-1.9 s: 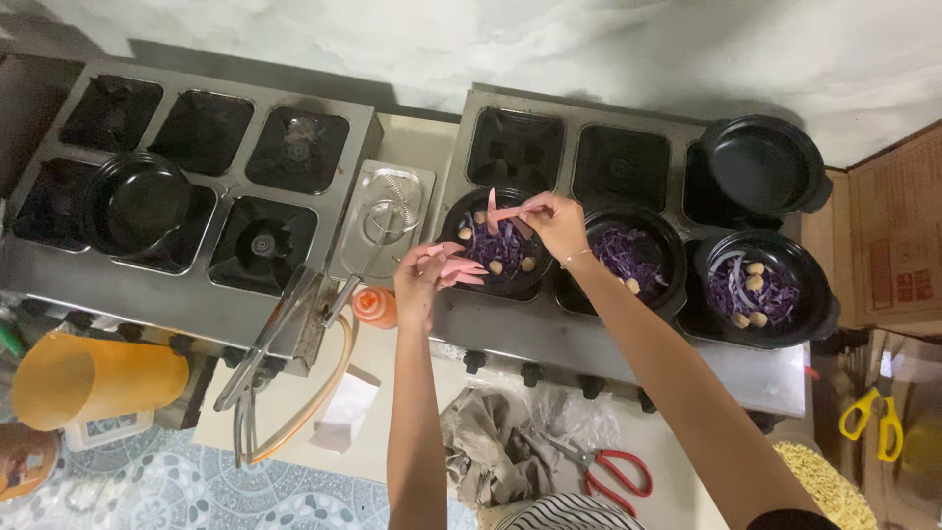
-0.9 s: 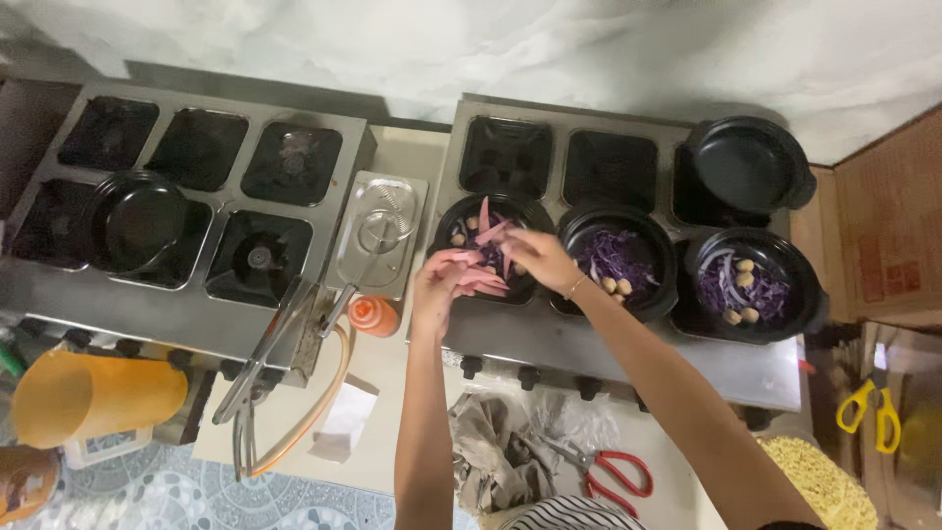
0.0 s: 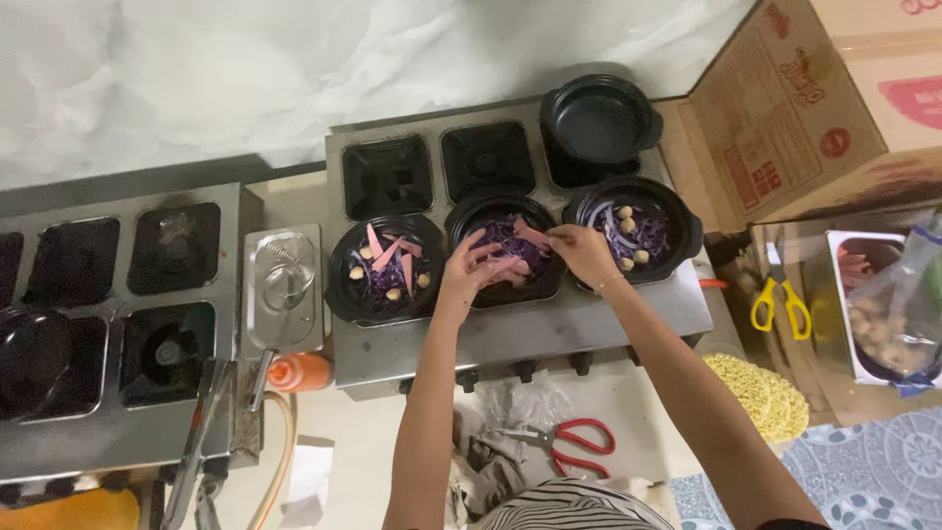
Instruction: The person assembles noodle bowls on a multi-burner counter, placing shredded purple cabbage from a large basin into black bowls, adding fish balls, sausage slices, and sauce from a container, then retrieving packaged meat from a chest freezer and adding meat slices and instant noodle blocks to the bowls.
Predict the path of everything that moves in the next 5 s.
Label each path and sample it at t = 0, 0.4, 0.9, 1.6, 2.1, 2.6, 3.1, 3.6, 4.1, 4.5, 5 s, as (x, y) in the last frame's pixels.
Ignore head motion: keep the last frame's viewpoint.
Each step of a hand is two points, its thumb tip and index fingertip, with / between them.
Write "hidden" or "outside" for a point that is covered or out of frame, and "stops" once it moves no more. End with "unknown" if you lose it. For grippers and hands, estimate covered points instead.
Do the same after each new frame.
clear bag of fish balls: (898, 317) (898, 317) (898, 317) (898, 317) (898, 317) (893, 299) (884, 299) (884, 298) (910, 285) (888, 305) (888, 305)
bunch of pink sausage slices: (505, 269) (478, 265) (486, 264) (559, 282) (643, 232) stops
pink sausage slice: (531, 234) (507, 234) (504, 248) (530, 232) stops
pink sausage slice: hidden hidden hidden hidden hidden hidden hidden hidden (572, 249) (518, 235) (518, 235)
left hand: (493, 261)/(483, 231) (468, 261)/(465, 234) (464, 262)/(466, 242) (544, 273)/(545, 255) (613, 246)/(609, 236) (779, 355)/(777, 348) (839, 270)/(840, 267) (849, 271)/(849, 262) (581, 263)/(576, 263) (547, 308)/(540, 295) (550, 437)/(532, 416)
right hand: (548, 242)/(549, 232) (525, 244)/(525, 235) (522, 250)/(520, 240) (635, 326)/(624, 314) (754, 390)/(745, 384) (861, 364)/(860, 340) (849, 367)/(862, 342) (847, 368)/(860, 340) (863, 342)/(865, 325) (708, 368)/(712, 351) (604, 402)/(610, 393)

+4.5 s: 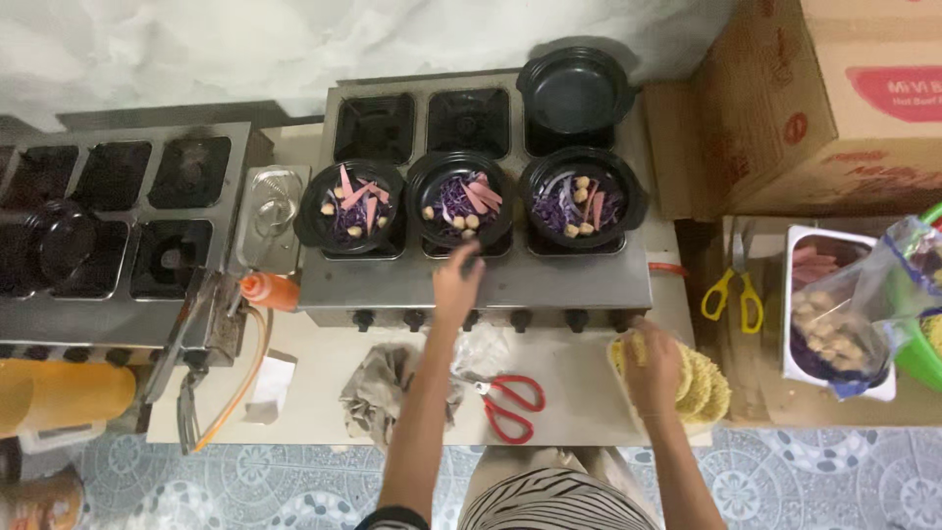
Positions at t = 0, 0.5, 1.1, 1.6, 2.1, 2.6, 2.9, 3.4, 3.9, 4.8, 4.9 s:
steel pan lid: (271, 216) (271, 216) (271, 216) (271, 216) (271, 216) (271, 216) (271, 216) (276, 215) (178, 248) (218, 283) (224, 277)
metal tongs: (183, 333) (183, 333) (183, 333) (183, 333) (183, 333) (202, 308) (274, 279) (337, 313) (291, 253) (262, 212) (261, 216)
wire skimmer: (268, 233) (268, 233) (268, 233) (255, 231) (153, 238) (156, 245) stops
left hand: (485, 264)/(480, 252) (471, 384)/(457, 363) (278, 350)/(261, 337) (247, 282)/(244, 283) (161, 308)/(145, 311) (218, 345)/(210, 336) (233, 338)/(232, 305) (281, 217)/(280, 216) (187, 262)/(194, 255) (222, 292)/(230, 287) (229, 289)/(238, 285)
right hand: (630, 344)/(635, 328) (531, 363)/(538, 356) (418, 360)/(416, 350) (341, 412)/(345, 404) (335, 394)/(341, 383) (268, 398)/(273, 388) (271, 327)/(279, 314) (341, 346)/(354, 334) (318, 276)/(325, 263) (299, 237)/(301, 228) (300, 241)/(300, 226)

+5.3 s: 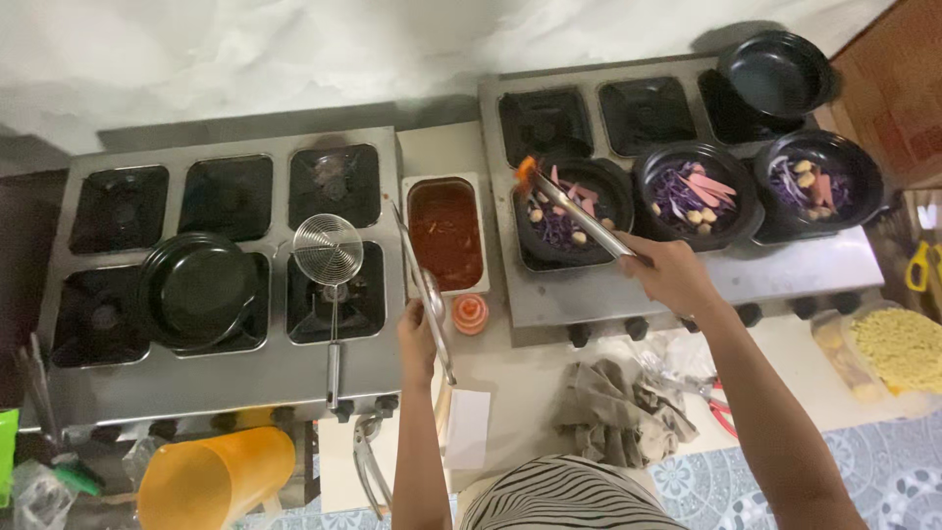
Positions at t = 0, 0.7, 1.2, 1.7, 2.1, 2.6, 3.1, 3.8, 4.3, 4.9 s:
steel pan lid: (422, 289) (400, 301) (398, 317) (408, 287) (422, 290) (402, 304) (412, 289) (415, 297) (436, 291) (404, 310)
metal tongs: (592, 227) (508, 236) (462, 258) (516, 229) (614, 232) (602, 230) (479, 270) (489, 236) (658, 203) (700, 192)
left hand: (432, 306)/(435, 298) (412, 317)/(414, 307) (406, 320)/(406, 309) (420, 304)/(422, 299) (433, 311)/(434, 298) (414, 318)/(416, 309) (418, 302)/(426, 302) (415, 304)/(410, 308) (434, 300)/(425, 304) (408, 317)/(401, 321)
right hand: (623, 265)/(613, 233) (548, 270)/(543, 248) (486, 275)/(492, 269) (564, 250)/(555, 238) (648, 263)/(642, 240) (646, 249)/(635, 241) (505, 275)/(501, 272) (535, 250)/(532, 247) (701, 236)/(698, 221) (721, 240)/(728, 228)

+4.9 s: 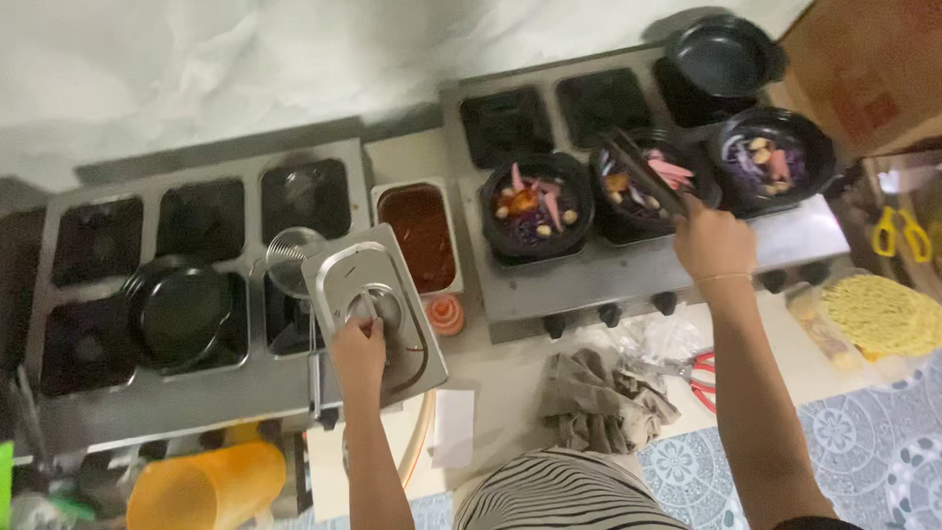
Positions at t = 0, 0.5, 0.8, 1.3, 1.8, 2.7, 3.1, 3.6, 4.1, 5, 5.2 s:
steel pan lid: (374, 314) (359, 335) (358, 329) (357, 329) (397, 304) (360, 326) (349, 322) (367, 314) (459, 274) (347, 332) (341, 333)
metal tongs: (648, 174) (452, 268) (456, 249) (454, 247) (585, 198) (449, 260) (446, 260) (469, 235) (775, 193) (442, 255) (437, 251)
left hand: (379, 320)/(373, 325) (369, 340)/(363, 345) (370, 334)/(364, 339) (369, 332)/(362, 334) (402, 309)/(395, 313) (370, 333)/(365, 338) (361, 330)/(358, 334) (377, 317)/(372, 325) (458, 275)/(448, 280) (355, 336)/(350, 342) (352, 341)/(349, 346)
right hand: (675, 219)/(682, 208) (479, 270)/(475, 269) (485, 257)/(486, 256) (493, 252)/(491, 248) (629, 233)/(627, 216) (480, 267)/(477, 264) (467, 261)/(468, 261) (504, 239)/(499, 232) (795, 234)/(798, 222) (473, 259)/(467, 253) (463, 265)/(457, 259)

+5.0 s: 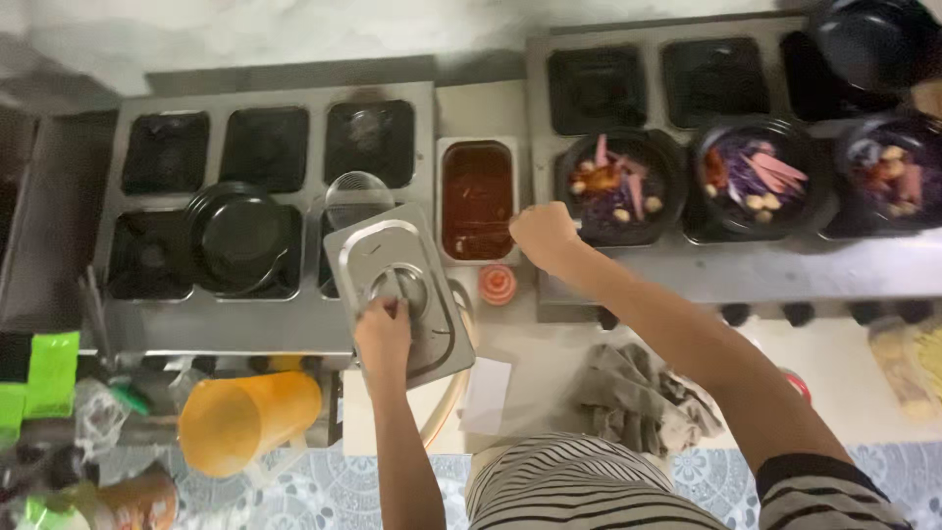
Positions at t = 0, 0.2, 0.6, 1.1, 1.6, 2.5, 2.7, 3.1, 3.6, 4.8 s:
steel pan lid: (399, 297) (391, 296) (403, 290) (498, 249) (569, 273) (477, 207) stops
metal tongs: (503, 228) (495, 222) (510, 214) (751, 179) outside (623, 314) (563, 302) (486, 248) (494, 238) (494, 238)
left hand: (403, 299)/(396, 303) (399, 303)/(394, 306) (411, 295)/(407, 301) (491, 256)/(482, 258) (545, 269)/(533, 275) (481, 202)/(467, 205) (479, 205)/(467, 208) (424, 289)/(418, 281) (534, 339)/(538, 329) (642, 508)/(635, 480)
right hand: (536, 238)/(529, 230) (522, 241)/(516, 234) (544, 225)/(547, 221) (791, 233)/(789, 218) (934, 288)/(938, 284) (635, 365)/(646, 338) (582, 351)/(590, 317) (498, 281)/(497, 248) (566, 367)/(567, 341) (656, 432)/(625, 400)

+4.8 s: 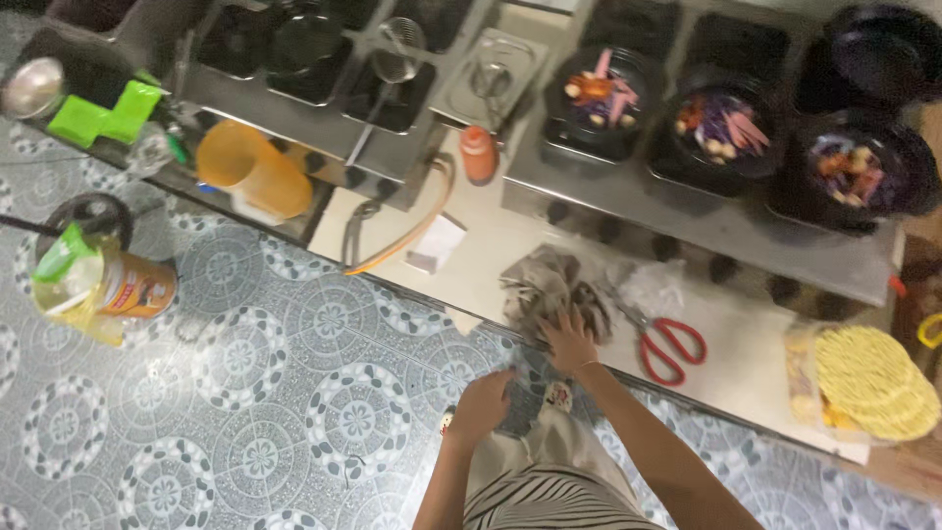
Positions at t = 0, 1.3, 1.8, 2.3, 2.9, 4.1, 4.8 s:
white paper slip: (436, 243) (305, 290) (69, 278) outside hidden hidden hidden
left hand: (505, 395)/(511, 373) (309, 301)/(314, 306) (109, 293)/(116, 290) outside outside outside outside
right hand: (551, 352)/(538, 316) (448, 271)/(448, 256) (147, 280)/(147, 275) outside outside outside outside

